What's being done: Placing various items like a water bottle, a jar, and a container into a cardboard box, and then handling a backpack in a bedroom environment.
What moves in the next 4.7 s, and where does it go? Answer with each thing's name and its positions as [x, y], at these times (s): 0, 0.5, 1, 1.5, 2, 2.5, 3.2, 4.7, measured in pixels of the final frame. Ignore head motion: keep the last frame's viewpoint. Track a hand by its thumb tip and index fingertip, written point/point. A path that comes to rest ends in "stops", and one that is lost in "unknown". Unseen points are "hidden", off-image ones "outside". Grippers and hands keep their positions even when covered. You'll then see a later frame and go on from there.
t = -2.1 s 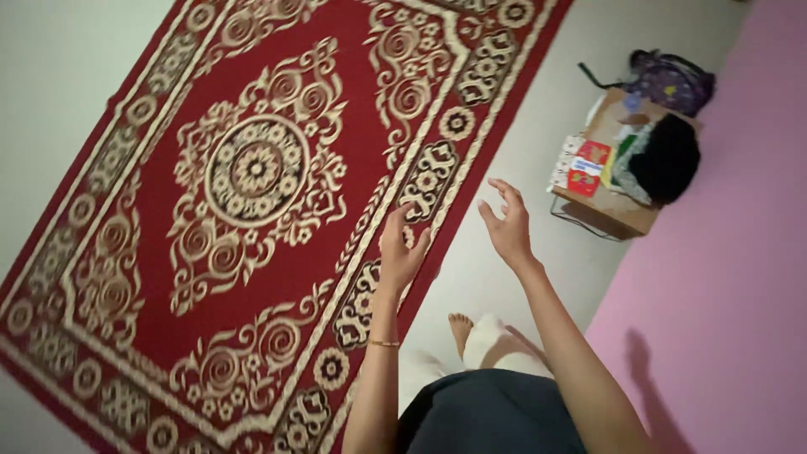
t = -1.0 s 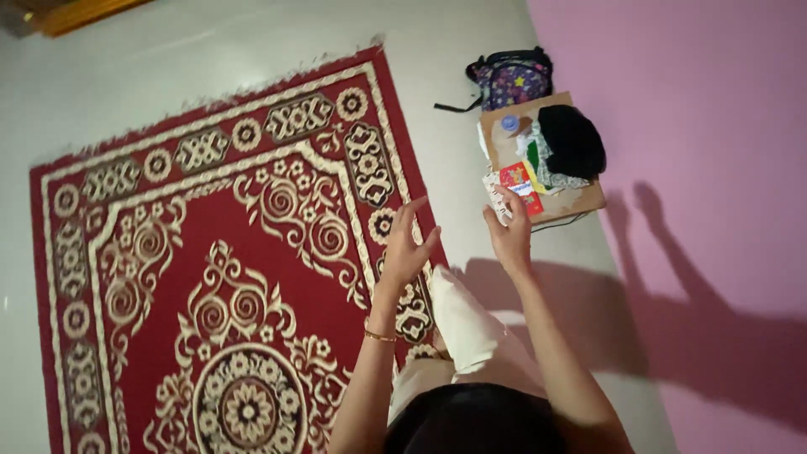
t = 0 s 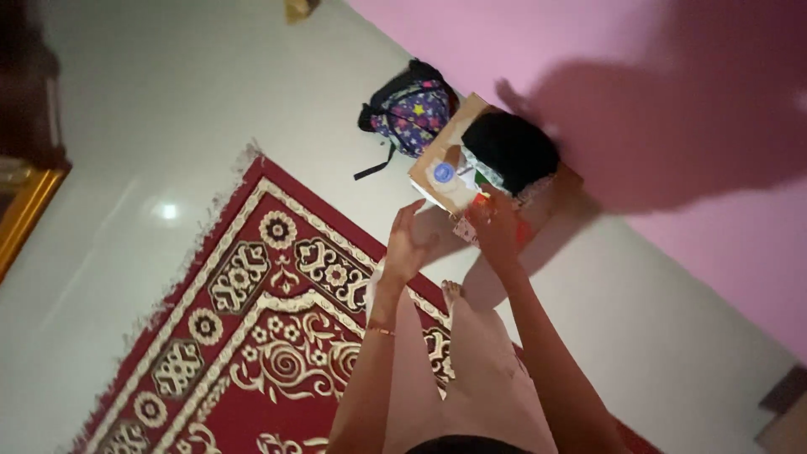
small clear container with blue lid: [444, 173] [444, 173] [444, 173] [444, 173] [448, 176] [459, 189] [574, 254] outside
left hand: [437, 240]/[423, 201] [433, 220]/[433, 190] [427, 189]/[429, 178] [433, 188]/[437, 175] [438, 191]/[442, 174] [443, 203]/[450, 186] [537, 252]/[557, 233] outside
right hand: [470, 209]/[482, 189] [461, 202]/[480, 192] [452, 196]/[463, 187] [447, 196]/[459, 186] [446, 194]/[459, 184] [456, 212]/[471, 202] [538, 265]/[571, 267] outside

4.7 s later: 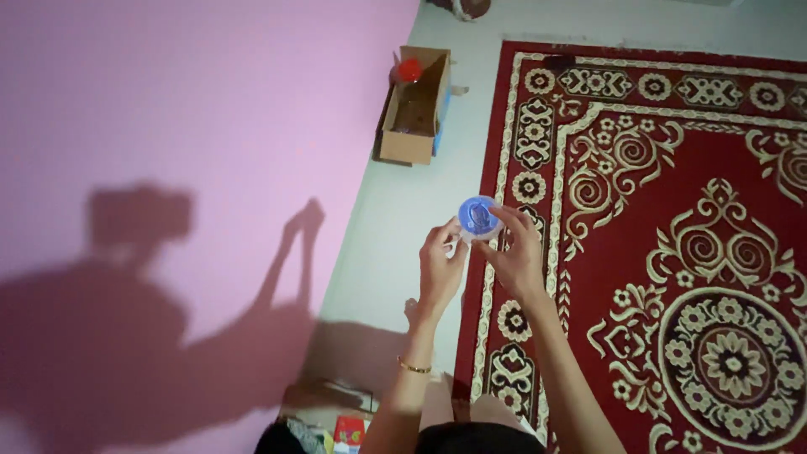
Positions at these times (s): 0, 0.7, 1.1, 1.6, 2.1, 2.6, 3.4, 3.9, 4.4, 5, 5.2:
small clear container with blue lid: [478, 217] [459, 83] [462, 24] outside outside outside [413, 108] [407, 132] [404, 138] [405, 131] [404, 131]
left hand: [464, 240]/[459, 216] [444, 104]/[441, 87] [446, 41]/[444, 30] outside outside [409, 5]/[410, 3] [405, 108]/[404, 103] [402, 129]/[399, 128] stops
right hand: [476, 244]/[492, 209] [455, 105]/[471, 74] [458, 40]/[474, 11] outside outside [423, 3]/outside [418, 112]/[423, 110] [411, 139]/[417, 135] [407, 149]/[414, 146] [407, 140]/[412, 135] [413, 138]/[417, 130]

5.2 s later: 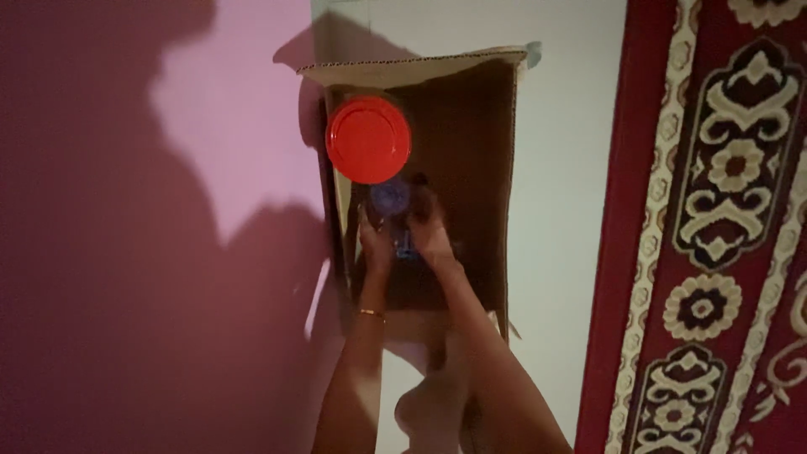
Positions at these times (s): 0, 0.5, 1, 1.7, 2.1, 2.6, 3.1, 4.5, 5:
left hand: [386, 211]/[367, 195] [402, 275]/[401, 247] outside unknown
right hand: [414, 212]/[418, 191] [445, 292]/[466, 249] outside outside outside outside outside outside outside

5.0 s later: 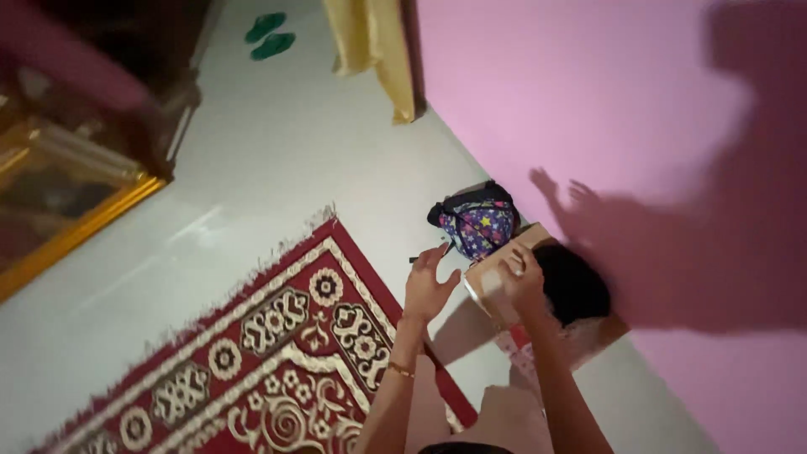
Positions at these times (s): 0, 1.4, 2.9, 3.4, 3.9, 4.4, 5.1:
left hand: [458, 271]/[445, 241] [504, 177]/[517, 165] [495, 230]/[518, 229] [490, 213]/[504, 218] [478, 192]/[492, 197] [480, 182]/[495, 187] [486, 203]/[506, 209]
right hand: [499, 262]/[514, 243] [507, 217]/[523, 226] [468, 246]/[464, 271] [455, 237]/[457, 244] [459, 218]/[462, 227] [459, 226]/[464, 236] [480, 264]/[488, 275]

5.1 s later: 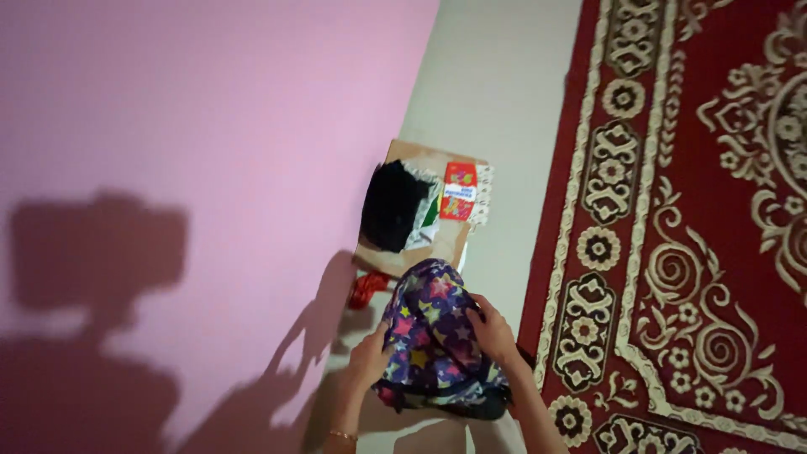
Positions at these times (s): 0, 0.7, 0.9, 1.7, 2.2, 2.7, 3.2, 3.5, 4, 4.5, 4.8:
purple star-patterned backpack: [436, 340] [586, 271] [644, 254] outside outside outside outside outside outside outside outside
left hand: [394, 347]/[385, 322] [515, 275]/[503, 247] [557, 256]/[542, 229] [692, 116]/[690, 100] outside outside outside outside outside outside outside
right hand: [469, 310]/[470, 294] [632, 222]/[625, 211] [687, 193]/[688, 179] outside outside outside outside outside outside outside outside

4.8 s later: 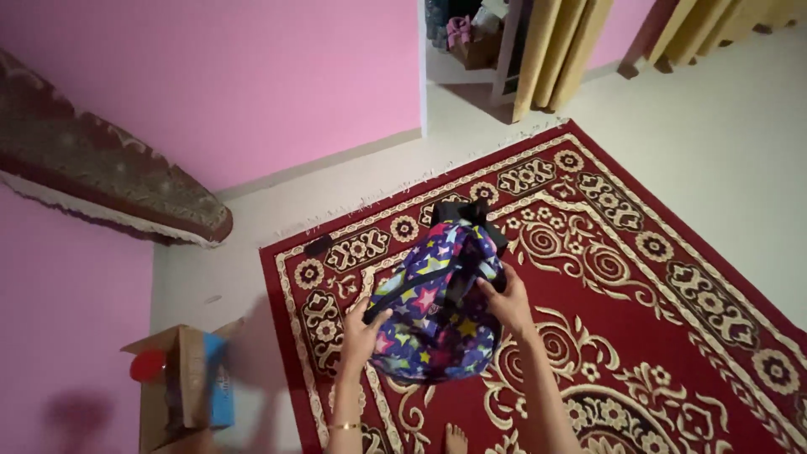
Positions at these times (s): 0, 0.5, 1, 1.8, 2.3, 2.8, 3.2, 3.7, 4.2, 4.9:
purple star-patterned backpack: [435, 300] [446, 233] [450, 163] [470, 65] [478, 17] outside outside outside outside outside
left hand: [392, 309]/[385, 301] [404, 244]/[390, 231] [417, 179]/[404, 165] [445, 79]/[436, 67] [461, 30]/[442, 15] outside outside outside outside outside
right hand: [477, 281]/[488, 263] [480, 214]/[492, 197] [476, 144]/[486, 126] [491, 47]/[495, 33] [498, 5]/outside outside outside outside outside outside

